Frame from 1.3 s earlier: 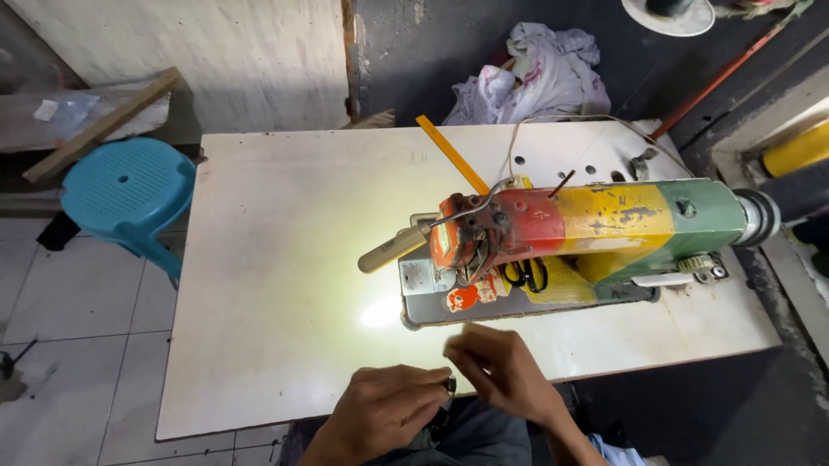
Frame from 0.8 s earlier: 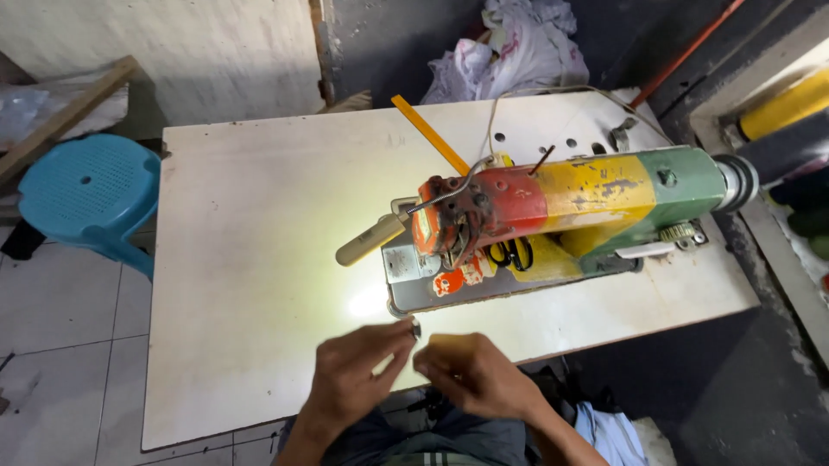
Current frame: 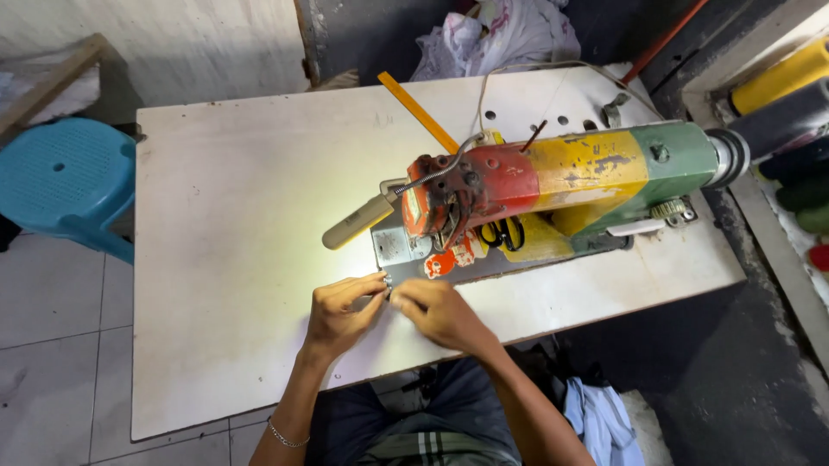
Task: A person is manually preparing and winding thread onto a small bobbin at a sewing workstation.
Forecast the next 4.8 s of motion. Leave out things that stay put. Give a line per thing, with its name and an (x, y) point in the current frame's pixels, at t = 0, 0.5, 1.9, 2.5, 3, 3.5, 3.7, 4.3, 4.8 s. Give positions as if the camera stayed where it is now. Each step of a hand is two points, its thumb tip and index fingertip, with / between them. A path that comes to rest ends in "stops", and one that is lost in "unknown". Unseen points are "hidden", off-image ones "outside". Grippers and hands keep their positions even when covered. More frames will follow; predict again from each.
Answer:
small metal bobbin: (387, 281) (401, 294) (398, 286) (400, 288) (403, 288) (404, 292) (407, 302) (407, 297) (406, 294)
left hand: (386, 290)/(388, 294) (393, 302)/(395, 311) (397, 296)/(399, 303) (396, 300)/(398, 305) (395, 298)/(399, 304) (398, 302)/(402, 306) (398, 309)/(402, 316) (398, 307)/(403, 310) (400, 305)/(406, 308)
right hand: (398, 298)/(395, 304) (402, 293)/(399, 293) (411, 313)/(411, 319) (406, 309)/(412, 315) (413, 290)/(416, 300) (411, 310)/(418, 317) (420, 289)/(420, 296) (412, 308)/(412, 315) (411, 305)/(420, 314)

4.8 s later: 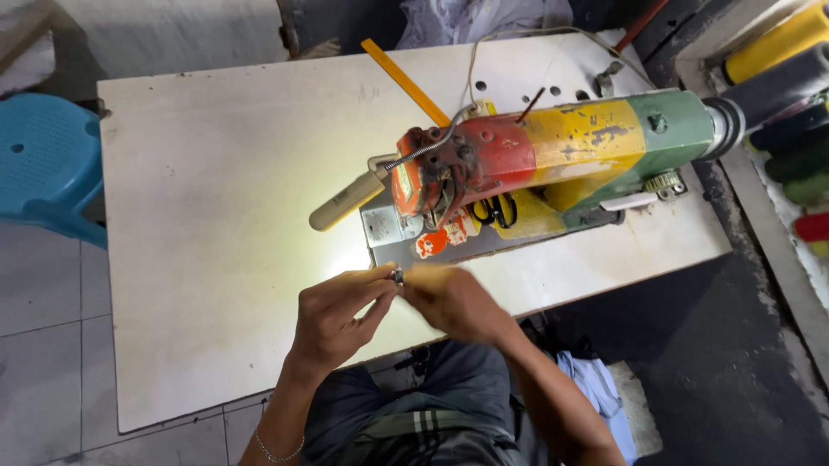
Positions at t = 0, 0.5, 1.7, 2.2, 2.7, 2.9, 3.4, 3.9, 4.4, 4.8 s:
small metal bobbin: (398, 277) (400, 279) (397, 280) (403, 284) (395, 281) (403, 288) (408, 291) (380, 277) (379, 273) (388, 276)
left hand: (391, 288)/(398, 292) (393, 289)/(399, 292) (392, 292)/(396, 293) (394, 293)/(398, 297) (390, 293)/(391, 295) (394, 301)/(394, 299) (403, 300)/(402, 301) (378, 291)/(380, 290) (376, 288)/(378, 288) (383, 287)/(386, 290)
right hand: (402, 288)/(412, 296) (409, 297)/(416, 311) (402, 299)/(417, 306) (408, 269)/(408, 278) (399, 293)/(398, 296) (408, 287)/(412, 291) (409, 283)/(412, 288) (387, 300)/(383, 300) (390, 302)/(402, 310) (399, 302)/(406, 311)

